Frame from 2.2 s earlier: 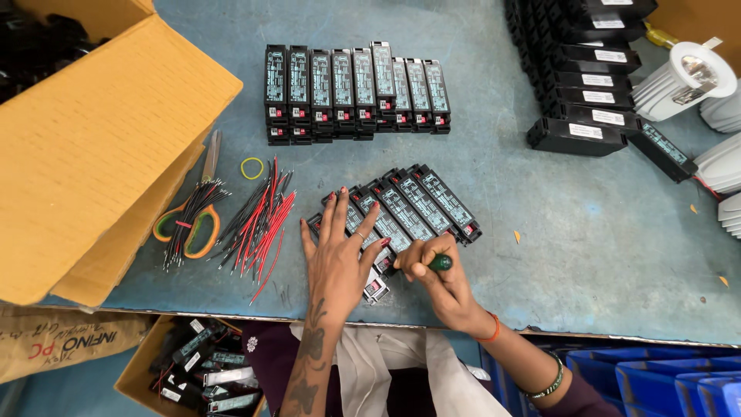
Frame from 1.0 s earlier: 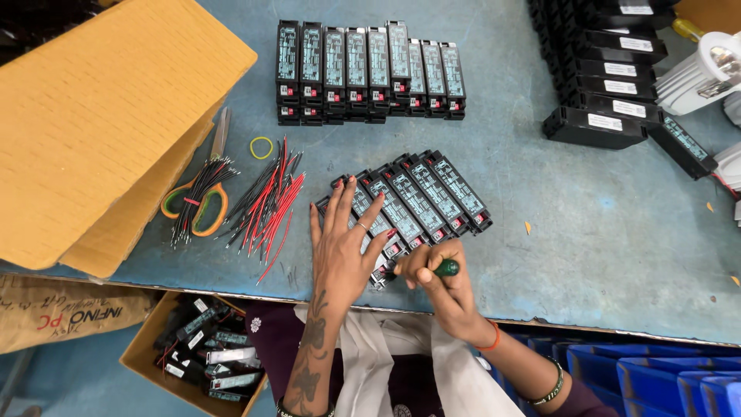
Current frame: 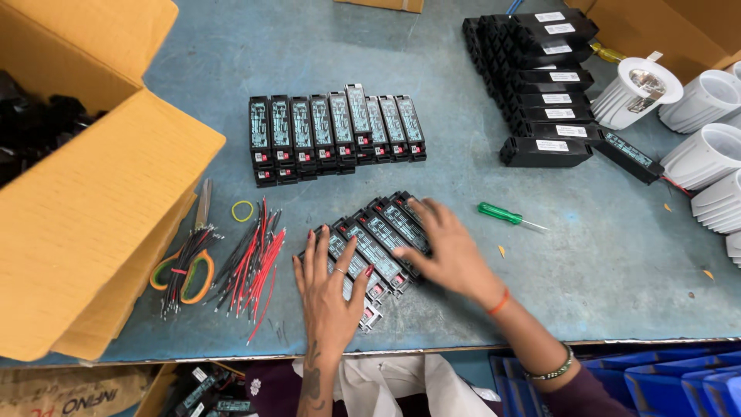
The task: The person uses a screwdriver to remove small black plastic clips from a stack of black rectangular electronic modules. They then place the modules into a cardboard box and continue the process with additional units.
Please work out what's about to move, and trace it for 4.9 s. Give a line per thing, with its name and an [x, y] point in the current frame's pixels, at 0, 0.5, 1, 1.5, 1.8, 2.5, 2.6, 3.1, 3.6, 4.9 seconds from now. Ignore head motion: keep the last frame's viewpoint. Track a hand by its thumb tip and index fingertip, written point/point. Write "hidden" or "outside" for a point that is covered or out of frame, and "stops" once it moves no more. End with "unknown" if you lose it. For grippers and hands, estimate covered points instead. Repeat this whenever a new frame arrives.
bunch of three black modules: [403, 232] [395, 229] [414, 217] [414, 126] [391, 117] [397, 121] stops
bunch of three black modules: [353, 266] [346, 270] [347, 278] [349, 282] [343, 279] [332, 271] [331, 272] [333, 206] [283, 117] [296, 119]
left hand: [367, 272]/[354, 237] [368, 276]/[355, 241] [365, 278]/[351, 243] [364, 282]/[350, 248] [360, 283]/[348, 247] [291, 278]/[291, 247] [291, 280]/[291, 251] [290, 283]/[298, 256] [306, 283]/[315, 263] [316, 280]/[326, 266]
right hand: [400, 252]/[416, 201] [394, 253]/[404, 199] [406, 243]/[436, 186] [407, 146]/[437, 100] [370, 124]/[403, 97] [327, 320]/[349, 226] [323, 316]/[345, 233] [336, 236]/[350, 167] [270, 135]/[302, 94] [542, 49]/[508, 26]

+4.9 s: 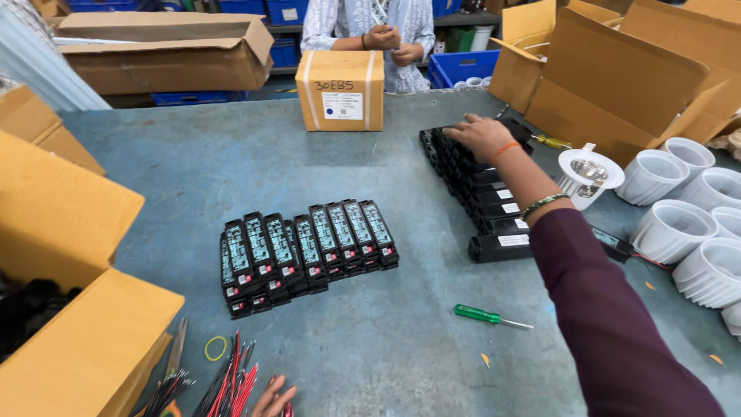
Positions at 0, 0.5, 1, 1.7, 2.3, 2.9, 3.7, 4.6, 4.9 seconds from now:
pair of black modules: [504, 133] [485, 154] [341, 390] [352, 368] [369, 377] [367, 374] [364, 379] outside outside
bunch of three black modules: hidden hidden hidden hidden [495, 161] [476, 142] [490, 160] [362, 314] [356, 340]
left hand: [291, 390]/[302, 372] [293, 385]/[293, 370] [357, 413]/[303, 359] [359, 399]/[320, 350] [371, 405]/[337, 355] [341, 382]/[333, 362] [354, 389]/[330, 358] [371, 413]/[295, 331] [359, 389]/[319, 303]
right hand: [475, 145]/[443, 130] [490, 175]/[488, 124] [370, 413]/[347, 341] [385, 385]/[369, 324] [472, 203]/[445, 165] [486, 159]/[448, 128] [488, 202]/[499, 115] [383, 358]/[372, 268] [371, 389]/[356, 280]

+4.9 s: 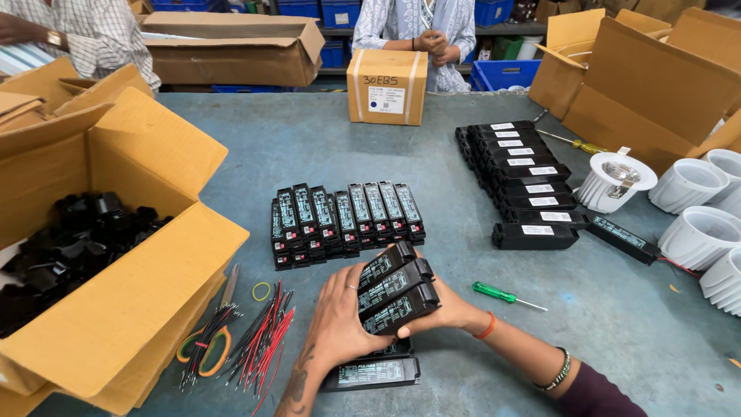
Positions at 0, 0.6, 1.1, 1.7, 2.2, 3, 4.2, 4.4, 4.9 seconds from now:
bunch of three black modules: [394, 288] [392, 294] [385, 291] [368, 302] [386, 310] [378, 310] [375, 316] stops
pair of black modules: hidden hidden hidden [530, 232] [530, 232] [530, 232] [521, 245] [516, 248] [516, 239]
left hand: [391, 336]/[362, 260] [376, 337]/[375, 267] [381, 300]/[363, 253] [400, 353]/[373, 302] [383, 301]/[354, 266] [415, 314]/[395, 276] [410, 325]/[393, 286] stops
right hand: [401, 335]/[395, 246] [413, 331]/[420, 260] [404, 325]/[401, 264] [386, 330]/[376, 284] [397, 328]/[399, 280] [453, 270]/[451, 236] [510, 274]/[499, 221] [517, 275]/[494, 225] [519, 265]/[507, 218]

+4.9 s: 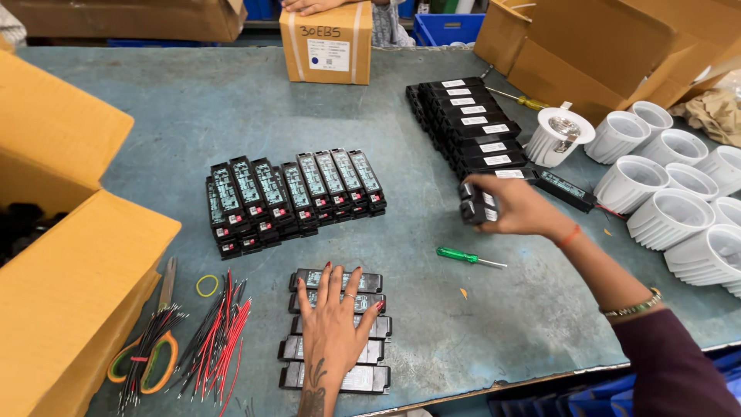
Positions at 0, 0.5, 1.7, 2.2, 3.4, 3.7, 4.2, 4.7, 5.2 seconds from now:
pair of black modules: [345, 364] [345, 364] [345, 364] [345, 364] [345, 364] [345, 364] [345, 364] [345, 364] [323, 357]
bunch of three black modules: [338, 302] [336, 304] [303, 315] [303, 315] [333, 300] stops
pair of black modules: [478, 204] [407, 234] [360, 272] [340, 264] [336, 250] [337, 251] [345, 253] stops
left hand: [378, 304]/[355, 266] [375, 304]/[353, 269] [392, 276]/[372, 264] [358, 257]/[364, 261] [357, 307]/[325, 267] [359, 264]/[336, 233] [359, 264]/[341, 230] stops
right hand: [482, 229]/[468, 183] [430, 253]/[408, 196] [397, 298]/[389, 254] [384, 273]/[365, 261] [355, 262]/[343, 231] [359, 262]/[345, 224] [380, 232]/[373, 215] [378, 394]/[383, 321] [340, 392]/[339, 330]

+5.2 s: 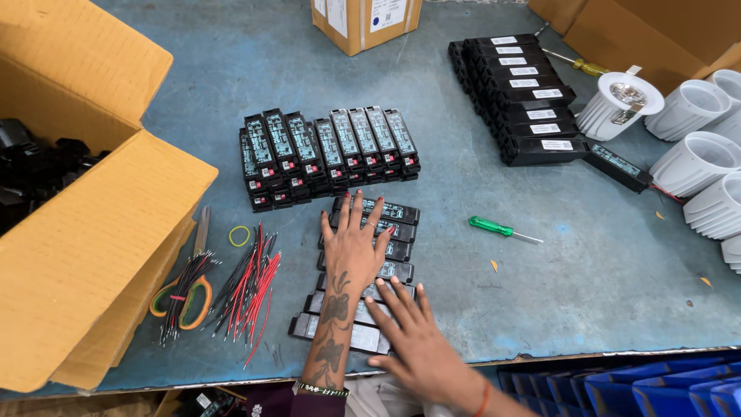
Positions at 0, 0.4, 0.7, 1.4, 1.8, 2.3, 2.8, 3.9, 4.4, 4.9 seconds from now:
green-handled screwdriver: [501, 229] [499, 226] [490, 217] [455, 241] [444, 223] [434, 218] [420, 221] [427, 236] [416, 228] [446, 242]
small black plastic clip: hidden hidden hidden hidden [410, 216] [411, 216] [413, 224] [435, 217] stops
left hand: [389, 231]/[380, 197] [390, 231]/[381, 196] [389, 229]/[380, 195] [404, 232]/[408, 206] [404, 233]/[410, 207] [403, 232]/[410, 207] [405, 242]/[410, 214] [402, 234]/[399, 203] [399, 233]/[400, 201] [374, 221]/[353, 193]
right hand: [369, 359]/[370, 299] [497, 235]/[502, 205] [489, 230]/[484, 202] [463, 253]/[459, 237] [462, 242]/[447, 223] [451, 235]/[433, 218] [455, 233]/[421, 222] [455, 249]/[428, 234] [440, 238]/[416, 230] [467, 252]/[440, 239]

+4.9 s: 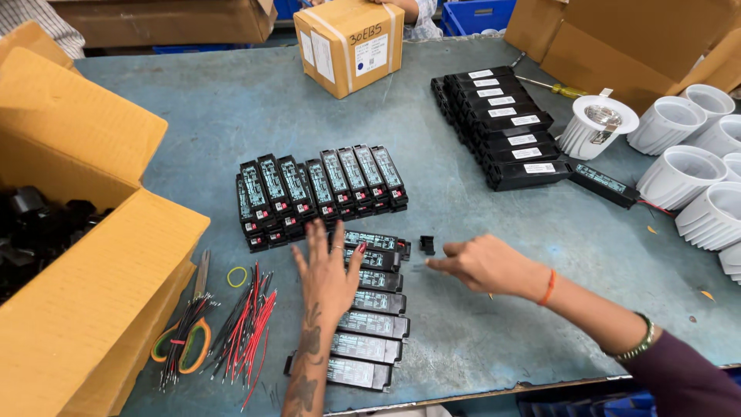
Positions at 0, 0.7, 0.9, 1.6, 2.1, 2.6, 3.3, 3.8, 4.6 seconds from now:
green-handled screwdriver: [433, 265] [423, 274] [420, 275] [426, 294] [418, 301] [413, 298] [430, 313] [430, 314] [405, 308]
bunch of three black modules: [366, 301] [362, 298] [361, 302] [365, 296] [355, 307] [356, 311] [359, 298] [354, 290] [355, 292]
left hand: [364, 248]/[343, 222] [382, 256]/[361, 223] [384, 257]/[363, 224] [384, 255]/[362, 221] [377, 276]/[336, 244] [377, 278]/[347, 243] [381, 284]/[348, 247] [381, 284]/[350, 251] [369, 287]/[351, 252]
right hand: [456, 273]/[430, 262] [433, 289]/[408, 275] [435, 287]/[406, 275] [461, 297]/[425, 290] [448, 309]/[410, 298] [443, 306]/[403, 297] [460, 323]/[424, 310] [453, 328]/[420, 312] [441, 310]/[418, 308]

